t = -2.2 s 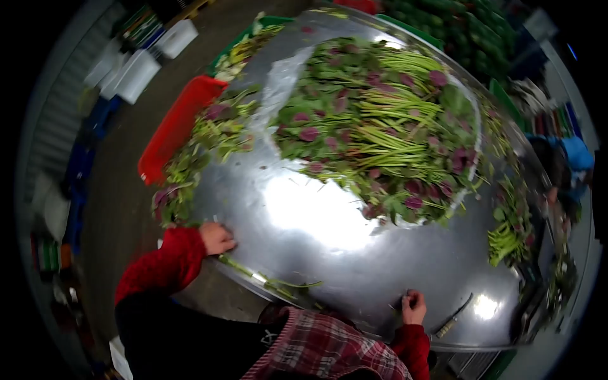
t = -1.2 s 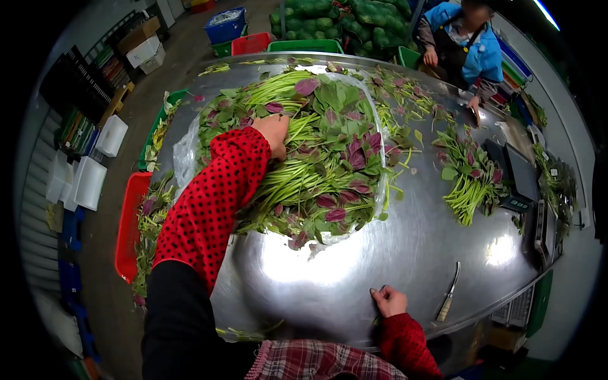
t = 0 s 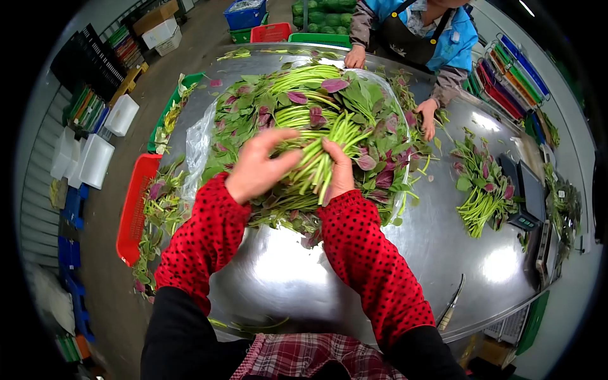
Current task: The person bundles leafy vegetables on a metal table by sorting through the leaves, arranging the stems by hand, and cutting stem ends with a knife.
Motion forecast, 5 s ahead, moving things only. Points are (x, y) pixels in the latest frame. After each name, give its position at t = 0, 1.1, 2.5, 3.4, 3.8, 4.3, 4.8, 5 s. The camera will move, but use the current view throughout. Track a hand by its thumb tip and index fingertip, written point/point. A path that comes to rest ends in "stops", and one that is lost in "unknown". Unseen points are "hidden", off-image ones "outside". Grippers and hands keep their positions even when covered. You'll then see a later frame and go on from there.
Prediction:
bunch of green and purple leafy vegetables: (334, 147) (323, 156) (354, 158) (479, 177) (520, 201) (220, 280) (243, 282) (244, 278)
left hand: (296, 159)/(296, 133) (200, 129)/(172, 137) (307, 127)/(299, 123) (339, 198)/(318, 152) (342, 210)/(320, 167) (324, 336)/(330, 325) (309, 323)/(308, 296) (306, 315)/(310, 285)
right hand: (326, 139)/(318, 143) (325, 154)/(320, 150) (333, 168)/(325, 172) (499, 215)/(487, 197) (514, 248)/(507, 219) (300, 316)/(287, 305) (308, 311)/(295, 288) (309, 316)/(310, 288)

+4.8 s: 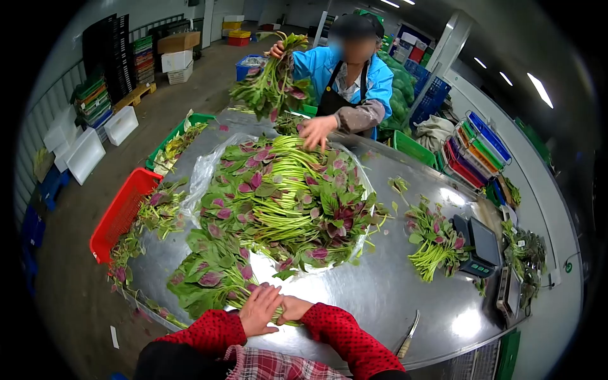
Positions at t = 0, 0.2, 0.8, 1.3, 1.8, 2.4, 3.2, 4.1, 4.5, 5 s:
bunch of green and purple leafy vegetables: (226, 283) (229, 280) (237, 284) (235, 284) (234, 281) (233, 281) (228, 285) (230, 278) (231, 278) (244, 285)
left hand: (279, 327)/(282, 297) (276, 323)/(283, 293) (282, 316)/(295, 299) (284, 310)/(288, 302) (284, 306)/(287, 297) (283, 308)/(288, 296) (282, 307)/(293, 292) (289, 291)/(284, 289) (293, 291)/(290, 290) (298, 291)/(294, 282)
right hand: (277, 323)/(267, 304) (278, 324)/(281, 302) (296, 310)/(309, 288) (293, 304)/(306, 289) (394, 342)/(412, 336) (399, 346)/(409, 340) (400, 344)/(411, 339) stops

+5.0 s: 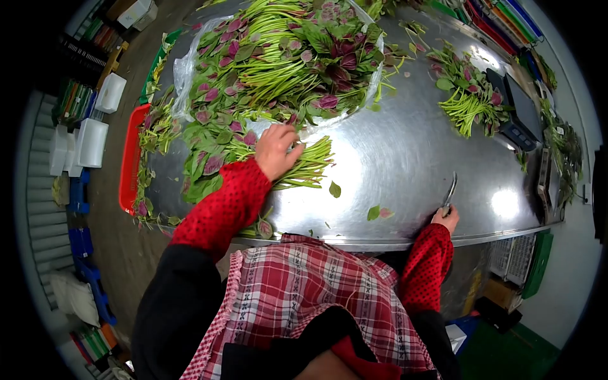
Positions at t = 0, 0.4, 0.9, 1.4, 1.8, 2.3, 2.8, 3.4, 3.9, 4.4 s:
bunch of green and purple leafy vegetables: (237, 158) (242, 162) (245, 157) (242, 159) (241, 158) (243, 162) (237, 159) (239, 159) (234, 157) (258, 198)
curved knife with a pale handle: (449, 197) (449, 195) (451, 191) (328, 186) (316, 164) (325, 196) (319, 188) (321, 195) (328, 196) hidden
left hand: (302, 148)/(295, 139) (298, 170)/(297, 164) (306, 175)/(302, 143) (290, 173)/(292, 149) (289, 167)/(292, 159) (289, 171)/(291, 164) (292, 172)/(292, 166) (293, 173)/(293, 169) (295, 174)/(290, 162) (283, 174)/(287, 166)
right hand: (442, 209)/(452, 206) (442, 209)/(452, 205) (441, 205)/(454, 202) (324, 188)/(332, 177) (314, 180)/(322, 179) (322, 217)/(331, 214) (316, 198)/(324, 198) (316, 208)/(327, 208) (324, 214)/(333, 212) (303, 180)/(312, 179)

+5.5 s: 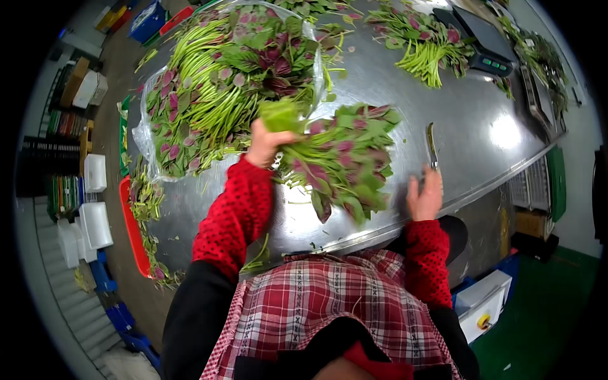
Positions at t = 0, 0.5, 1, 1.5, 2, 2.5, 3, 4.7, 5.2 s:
bunch of green and purple leafy vegetables: (328, 154) (144, 227) (264, 222) (219, 215) (304, 200) (297, 204) (303, 204) (272, 247) (264, 247)
curved knife with a pale handle: (432, 152) (437, 164) stops
left hand: (292, 137)/(293, 116) (145, 231)/(144, 205) (223, 215)/(229, 199) (186, 210)/(210, 162) (286, 155)/(254, 138) (281, 194)/(265, 193) (302, 210)/(308, 214) (262, 279)/(273, 258) (259, 282)/(259, 276)
right hand: (415, 178)/(425, 166) (337, 155)/(342, 143) (339, 223)/(344, 221) (257, 213)/(238, 136) (313, 200)/(312, 196) (308, 193)/(312, 191) (306, 201)/(302, 202) (355, 162)/(343, 166) (333, 197)/(332, 199)

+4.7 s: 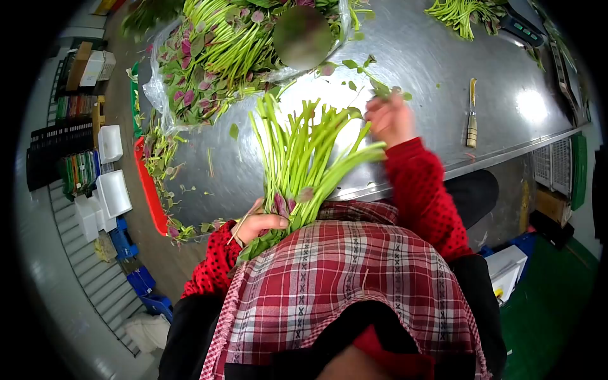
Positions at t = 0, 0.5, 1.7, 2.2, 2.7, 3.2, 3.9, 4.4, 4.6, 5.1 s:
bunch of green and purple leafy vegetables: (296, 185) (288, 184) (299, 188) (305, 200) (312, 194) (306, 195) (301, 194) (315, 218) (300, 210) (307, 119)
left hand: (284, 221)/(297, 198) (282, 224)/(281, 217) (299, 230)/(307, 208) (302, 234)/(302, 205) (297, 235)/(309, 213) (290, 236)/(299, 218) (288, 231)/(301, 209) (297, 239)/(323, 216) (296, 214)/(311, 193) (316, 189)/(321, 179)
right hand: (389, 97)/(375, 100) (369, 124)/(368, 126) (338, 148)/(345, 126) (298, 143)/(303, 132) (335, 148)/(320, 144) (380, 102)/(367, 106) (392, 107)/(386, 97) (376, 227)/(361, 221) (383, 231)/(362, 225) (325, 194)/(319, 175)

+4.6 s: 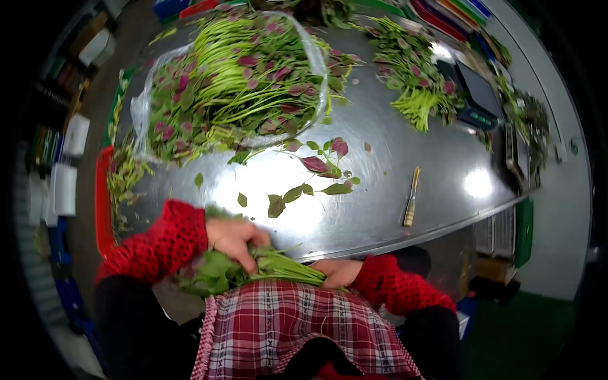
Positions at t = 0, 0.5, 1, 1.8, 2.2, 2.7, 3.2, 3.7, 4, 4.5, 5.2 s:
bunch of green and purple leafy vegetables: (252, 266) (271, 189) (264, 199) (261, 197) (277, 192) (289, 175) (276, 170) (269, 168) (270, 186) (270, 183) (300, 164)
smaller bunch of green and purple leafy vegetables: hidden hidden hidden hidden (229, 204) (222, 197) (170, 157) (155, 168) (139, 164) (136, 156) (157, 170)
left hand: (249, 268)/(264, 252) (268, 250)/(273, 242) (272, 236)/(277, 226) (263, 235)/(268, 226) (268, 232)/(270, 227) (248, 224)/(248, 220) (171, 213)/(168, 217) (166, 205)/(165, 209) (157, 196)/(159, 200) (162, 182)/(164, 184) (181, 184)/(182, 186)
right hand: (323, 292)/(304, 286) (277, 255)/(273, 239) (273, 257)/(271, 242) (277, 249)/(274, 234) (281, 248)/(275, 231) (295, 233)/(294, 226) (299, 237)/(296, 218) (286, 233)/(288, 231) (280, 239)/(281, 236) (279, 233)/(279, 237) (289, 207)/(289, 210)

